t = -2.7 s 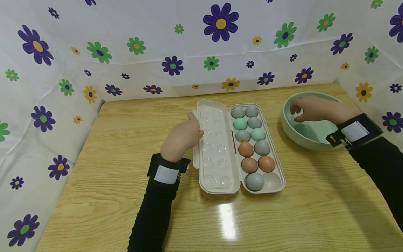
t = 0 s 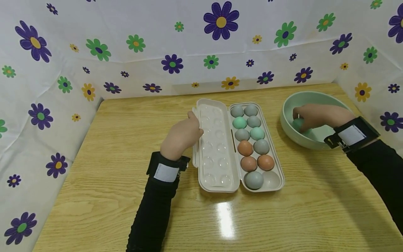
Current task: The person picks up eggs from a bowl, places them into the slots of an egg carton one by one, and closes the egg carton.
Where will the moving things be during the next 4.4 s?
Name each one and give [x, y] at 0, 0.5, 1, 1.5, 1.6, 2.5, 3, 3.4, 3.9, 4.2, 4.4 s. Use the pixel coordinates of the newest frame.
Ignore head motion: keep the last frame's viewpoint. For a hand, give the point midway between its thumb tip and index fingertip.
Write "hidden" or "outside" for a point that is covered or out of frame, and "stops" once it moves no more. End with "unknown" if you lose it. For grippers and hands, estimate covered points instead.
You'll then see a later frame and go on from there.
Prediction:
mint green egg: [298, 125] [298, 123] [300, 123] [299, 124] [300, 124] [301, 125] [301, 127] [297, 129] [293, 134] [290, 137] [288, 141]
right hand: [284, 126] [284, 125] [285, 125] [285, 126] [285, 126] [285, 127] [284, 129] [281, 132] [276, 137] [272, 141] [270, 144]

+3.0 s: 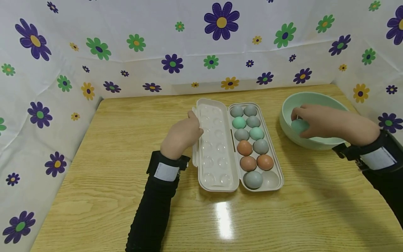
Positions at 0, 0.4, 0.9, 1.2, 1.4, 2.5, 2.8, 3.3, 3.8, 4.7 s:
mint green egg: [300, 127] [297, 130] [292, 134] [289, 137] [287, 141] [277, 160] [273, 166] [271, 175] [271, 178] [269, 180]
right hand: [283, 129] [281, 132] [275, 137] [272, 141] [270, 144] [261, 162] [259, 169] [256, 176] [260, 177] [261, 178]

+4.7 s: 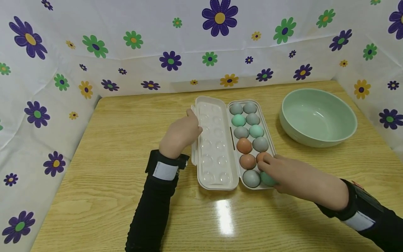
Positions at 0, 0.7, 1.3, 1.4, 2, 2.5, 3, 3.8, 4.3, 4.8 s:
white plastic egg carton lid: [215, 143] [215, 143] [216, 141] [216, 140] [222, 138] [228, 135] [238, 133] [258, 137] [259, 140] [259, 143]
left hand: [190, 119] [189, 119] [190, 115] [192, 114] [201, 107] [209, 105] [219, 109] [252, 124] [260, 136] [260, 139]
right hand: [260, 176] [258, 173] [255, 174] [254, 173] [261, 155] [266, 143] [274, 132] [280, 121] [266, 128] [262, 130]

